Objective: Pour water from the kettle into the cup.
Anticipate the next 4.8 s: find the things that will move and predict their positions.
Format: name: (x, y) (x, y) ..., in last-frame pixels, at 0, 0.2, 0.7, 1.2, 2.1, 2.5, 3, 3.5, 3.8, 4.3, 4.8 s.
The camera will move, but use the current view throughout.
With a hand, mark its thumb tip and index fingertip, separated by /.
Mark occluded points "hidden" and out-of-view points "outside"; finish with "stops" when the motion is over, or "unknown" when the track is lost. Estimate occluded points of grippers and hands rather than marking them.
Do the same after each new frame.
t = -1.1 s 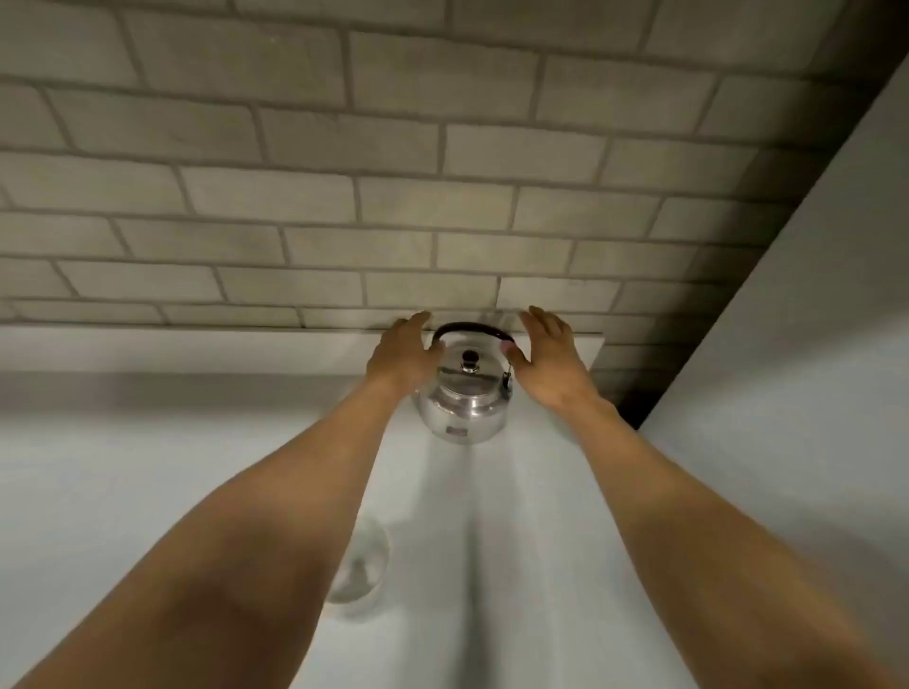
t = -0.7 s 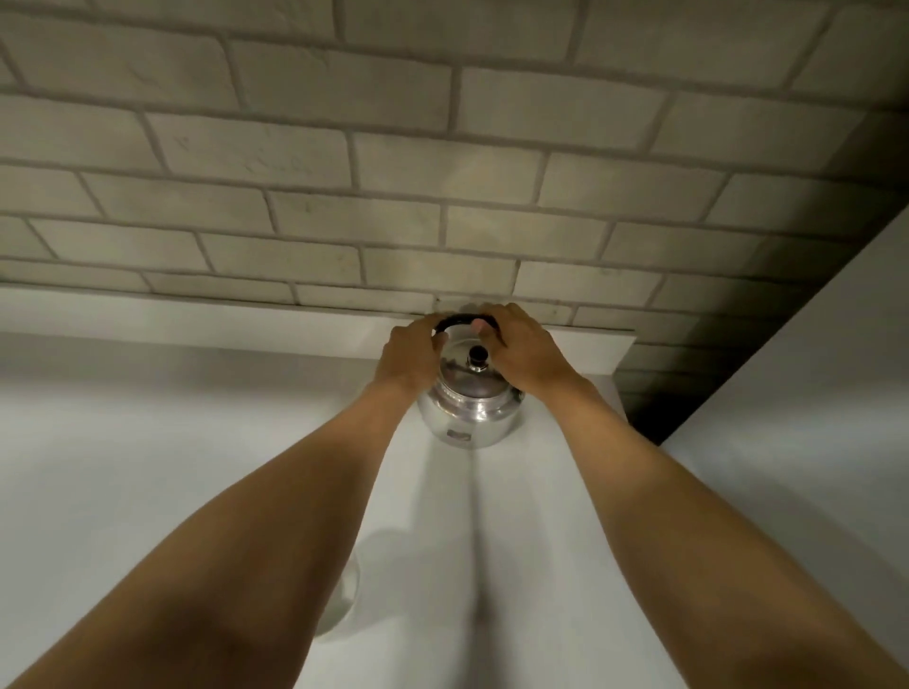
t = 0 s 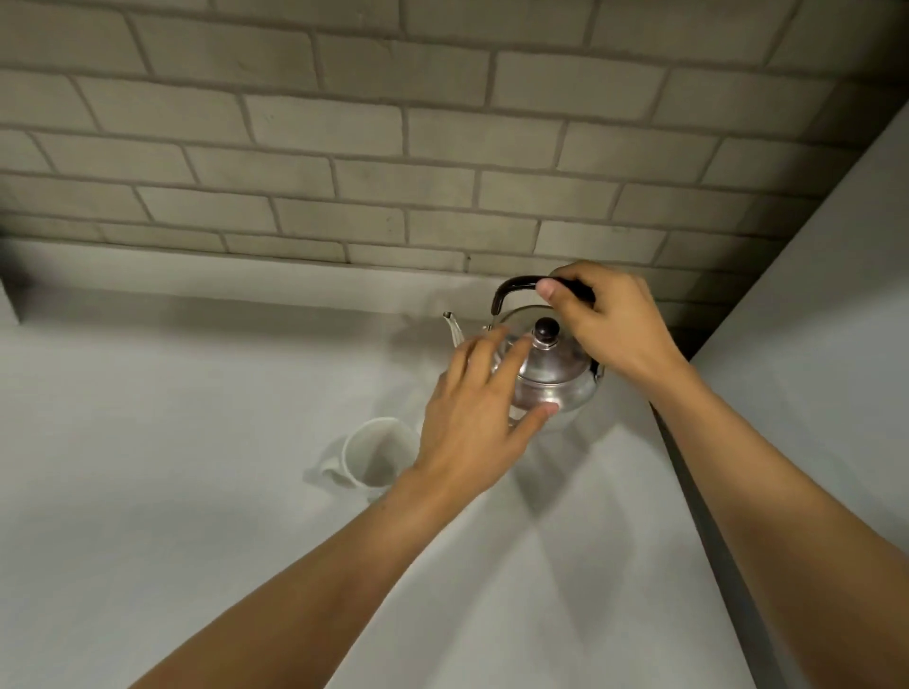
silver kettle with black handle: (544, 362) (544, 424) (522, 472) (510, 468) (523, 455) (524, 449) (530, 446) stops
left hand: (550, 402)/(524, 341) (550, 461)/(517, 387) (533, 499)/(501, 427) (519, 484)/(481, 422) (524, 468)/(485, 410) (523, 460)/(483, 404) (526, 459)/(489, 402) (525, 451)/(488, 399) stops
right hand: (545, 281)/(543, 290) (543, 336)/(544, 341) (502, 375)/(503, 375) (430, 381)/(432, 371) (401, 384)/(408, 377) (392, 382)/(400, 375) (394, 381)/(402, 374) (389, 379)/(398, 375) stops

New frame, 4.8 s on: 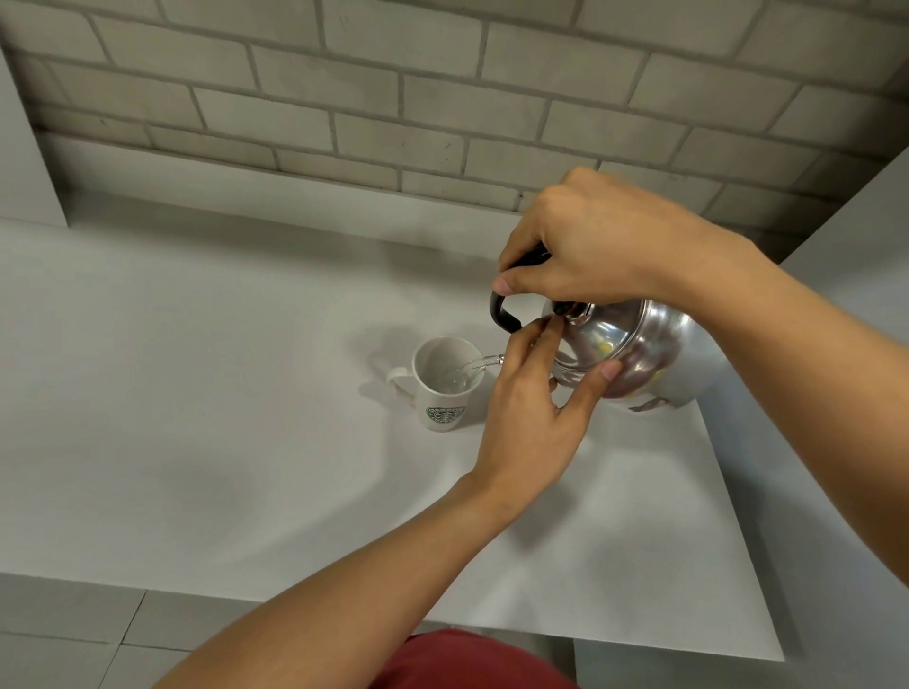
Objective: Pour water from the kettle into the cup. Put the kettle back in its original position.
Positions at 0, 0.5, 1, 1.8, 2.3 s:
silver kettle with black handle: (625, 340) (606, 366) (625, 387) (585, 291) (549, 272)
left hand: (608, 356)/(568, 311) (606, 386)/(573, 328) (595, 332)/(582, 285) (557, 228)/(554, 219) (522, 224)/(521, 235)
right hand: (492, 273)/(494, 274) (567, 270)/(564, 258) (645, 303)/(645, 287) (647, 263)/(640, 249) (600, 245)/(590, 242)

